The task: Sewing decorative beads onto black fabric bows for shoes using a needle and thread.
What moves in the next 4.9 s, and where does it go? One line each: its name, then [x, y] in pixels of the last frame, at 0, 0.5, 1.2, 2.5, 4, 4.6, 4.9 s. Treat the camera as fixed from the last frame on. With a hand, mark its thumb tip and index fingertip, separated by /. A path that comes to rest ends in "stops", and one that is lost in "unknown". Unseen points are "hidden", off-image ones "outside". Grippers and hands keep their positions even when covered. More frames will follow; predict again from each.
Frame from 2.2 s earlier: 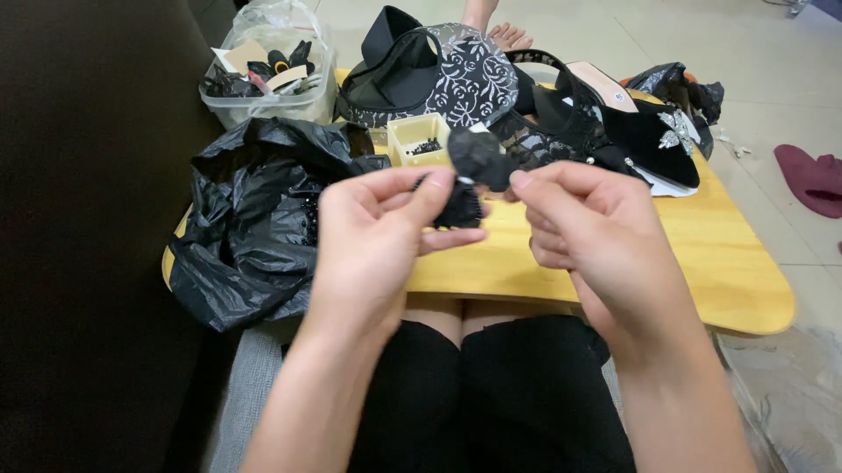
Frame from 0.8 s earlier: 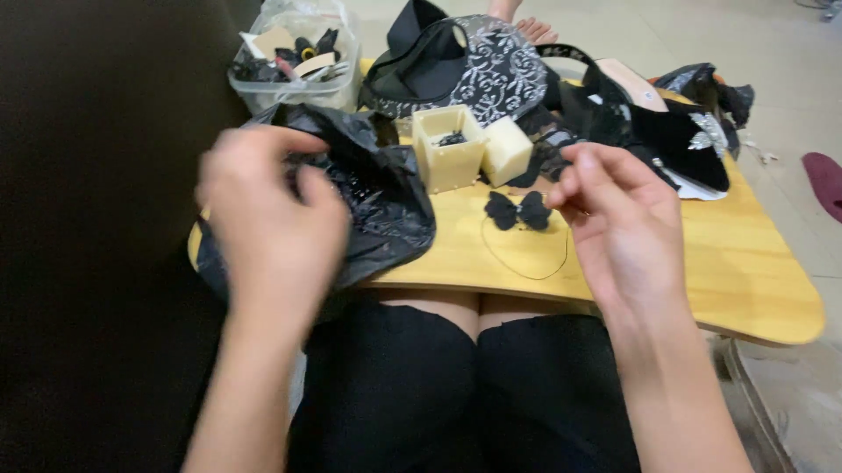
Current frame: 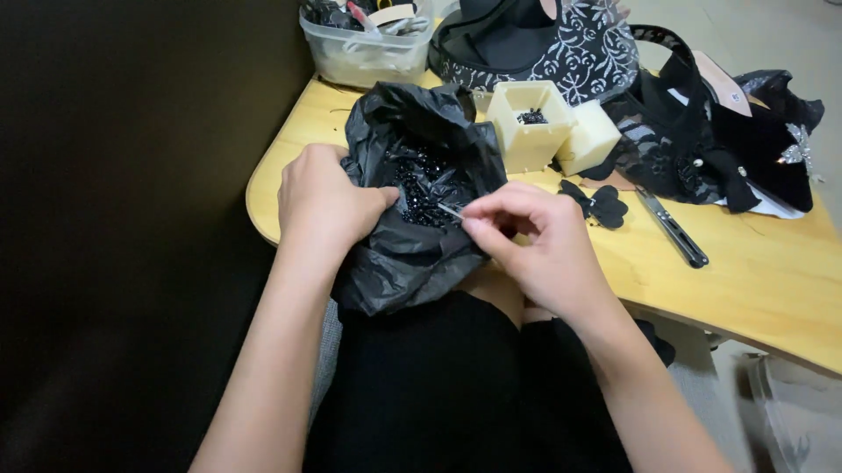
sewing needle with black thread: [451, 212] [439, 221] [440, 225] [443, 217] [433, 228] [429, 225] [424, 215]
right hand: [470, 228]/[462, 216] [454, 229]/[446, 228] [454, 233]/[446, 230] [452, 223]/[448, 217] [447, 236]/[442, 235] [444, 229]/[439, 230] [442, 224]/[439, 223]

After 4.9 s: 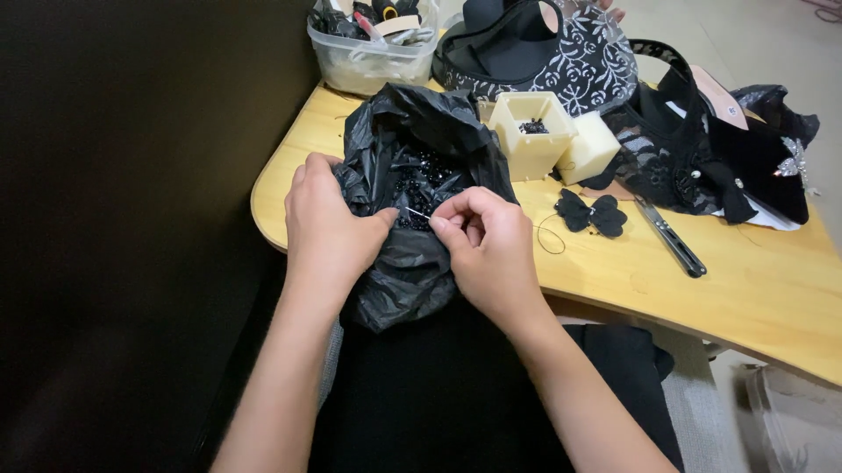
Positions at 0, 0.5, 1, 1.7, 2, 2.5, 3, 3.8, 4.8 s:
black plastic bag of beads: [420, 205] [418, 204] [422, 204] [420, 203] [419, 204] [419, 205] [419, 204] [420, 203] [435, 162]
sewing needle with black thread: [420, 214] [429, 196] [419, 219] [414, 226] [411, 224] [420, 224] [424, 228] [416, 227] [526, 147]
left hand: [384, 212]/[339, 168] [388, 210]/[341, 167] [387, 210]/[342, 169] [382, 212]/[340, 169] [380, 213]/[340, 169] [379, 212]/[339, 170] [381, 214]/[339, 170] [380, 211]/[341, 170] [518, 146]/[526, 140]
right hand: [438, 222]/[435, 222] [444, 208]/[441, 204] [436, 227]/[433, 223] [430, 229]/[426, 224] [429, 227]/[425, 223] [438, 231]/[433, 227] [443, 236]/[437, 232] [438, 234]/[431, 230] [527, 172]/[521, 155]

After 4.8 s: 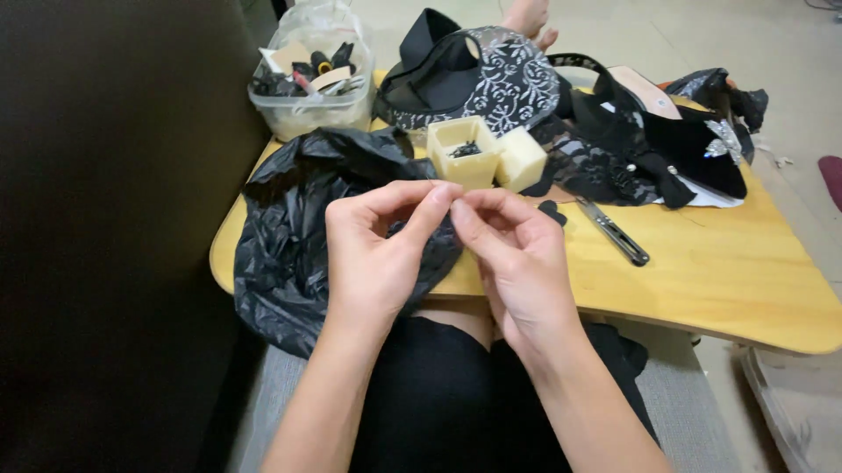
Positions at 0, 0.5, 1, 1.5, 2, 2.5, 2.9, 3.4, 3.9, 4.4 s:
black beaded fabric bow: [550, 213] [550, 213] hidden hidden hidden [513, 197] [506, 216] [517, 203] [531, 195] [543, 192]
sewing needle with black thread: [455, 196] [572, 201] [734, 201] [514, 162] [539, 175] [568, 189] [551, 194] [533, 200] [538, 190] [557, 191]
left hand: [444, 197]/[452, 191] [497, 241]/[494, 247] [399, 169]/[399, 167] [442, 172]/[443, 172] [491, 201]/[501, 179] [478, 185]/[471, 152] [533, 237]/[526, 227] [503, 215]/[514, 200] [520, 212]/[523, 202] [531, 206]/[528, 198]
right hand: [461, 216]/[456, 201] [606, 180]/[603, 192] [713, 182]/[714, 189] [527, 179]/[508, 158] [508, 197]/[504, 219] [579, 194]/[559, 208] [529, 206]/[515, 224] [543, 203]/[539, 206] [555, 191]/[555, 195] [574, 196]/[576, 194]

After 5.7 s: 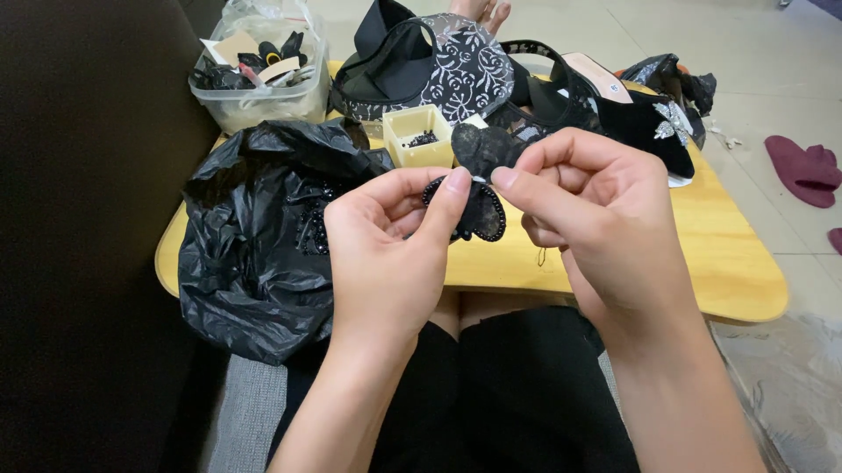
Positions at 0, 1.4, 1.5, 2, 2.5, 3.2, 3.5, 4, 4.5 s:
black beaded fabric bow: [478, 180] [481, 185] [475, 186] [292, 174] [229, 167] [267, 168] [279, 175] [354, 158] [237, 158]
sewing needle with black thread: [491, 179] [482, 193] [477, 193] [530, 192] [580, 155] [512, 221] [512, 221] [543, 190] [576, 157]
black metal thread snips: hidden hidden hidden [532, 269] [489, 342] [445, 350] [456, 279] [539, 204] [539, 204]
left hand: [461, 187]/[463, 185] [467, 199]/[466, 195] [462, 201]/[462, 196] [282, 182]/[281, 177] [213, 175]/[209, 174] [253, 175]/[249, 170] [265, 183]/[261, 179] [341, 167]/[339, 158] [220, 168]/[211, 160]
right hand: [509, 180]/[518, 188] [497, 199]/[510, 199] [491, 199]/[501, 198] [535, 204]/[527, 218] [589, 159]/[581, 172] [449, 387]/[457, 356] [457, 292]/[463, 328] [418, 172]/[402, 152] [575, 172]/[558, 191]

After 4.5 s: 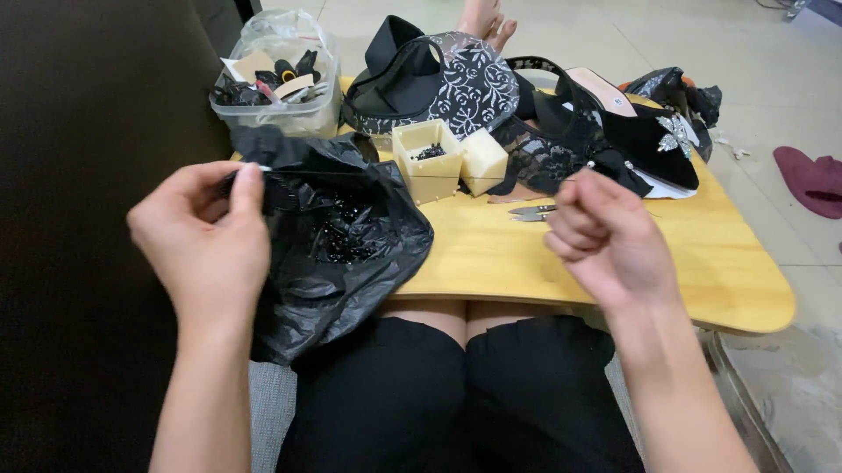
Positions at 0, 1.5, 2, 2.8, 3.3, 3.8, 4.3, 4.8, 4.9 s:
black beaded fabric bow: [266, 168] [448, 186] [449, 187] [451, 189] [452, 190] [453, 182] [456, 186] stops
sewing needle with black thread: [588, 167] [445, 204] [448, 206] [449, 207] [451, 206] [454, 192] [464, 197] [474, 199] [474, 196]
left hand: [250, 177]/[242, 170] [431, 202]/[430, 183] [433, 204]/[432, 185] [435, 204]/[432, 186] [435, 205]/[435, 186] [440, 205]/[435, 182] [442, 205]/[434, 187] [441, 204]/[436, 183] [447, 207]/[443, 190]
right hand: [588, 181]/[571, 199] [459, 211]/[451, 223] [464, 214]/[454, 227] [465, 214]/[455, 227] [467, 214]/[457, 226] [464, 202]/[462, 202] [479, 208]/[471, 185] [500, 197]/[469, 183] [487, 198]/[472, 178]

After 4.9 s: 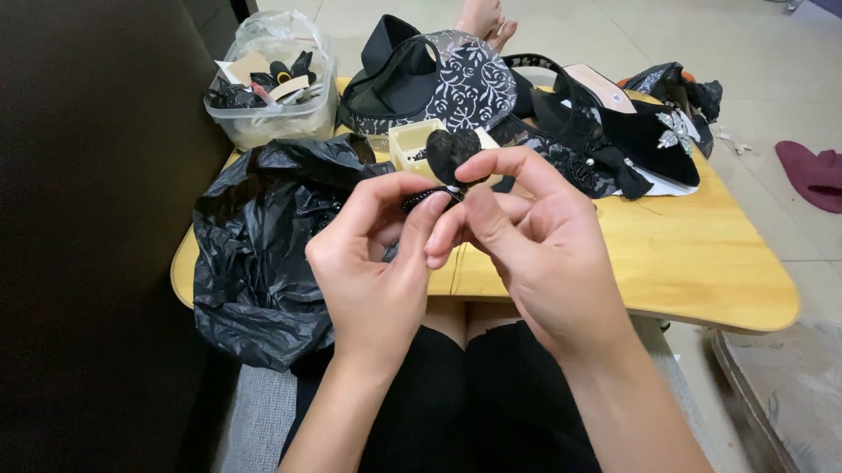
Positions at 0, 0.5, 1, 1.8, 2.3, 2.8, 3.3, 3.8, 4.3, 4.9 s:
black beaded fabric bow: [451, 184] [410, 169] [444, 200] [412, 181] [349, 208] [424, 233] [463, 189] [465, 195] [489, 222] [490, 221]
sewing needle with black thread: [463, 194] [486, 193] hidden hidden hidden hidden [545, 190] [547, 192] hidden hidden
left hand: [437, 206]/[432, 189] [395, 184]/[390, 165] [427, 212]/[430, 191] [398, 189]/[394, 171] [329, 213]/[331, 195] [408, 235]/[412, 212] [430, 192]/[438, 187] [434, 192]/[447, 193] [456, 211]/[475, 210] [456, 212]/[476, 211]
right hand: [475, 196]/[461, 177] [511, 188]/[486, 185] [491, 185]/[467, 180] [452, 226]/[451, 220] [559, 202]/[568, 202] [479, 210]/[463, 221] [505, 193]/[492, 192] [514, 195]/[494, 194] [500, 228]/[493, 210] [496, 225]/[497, 211]

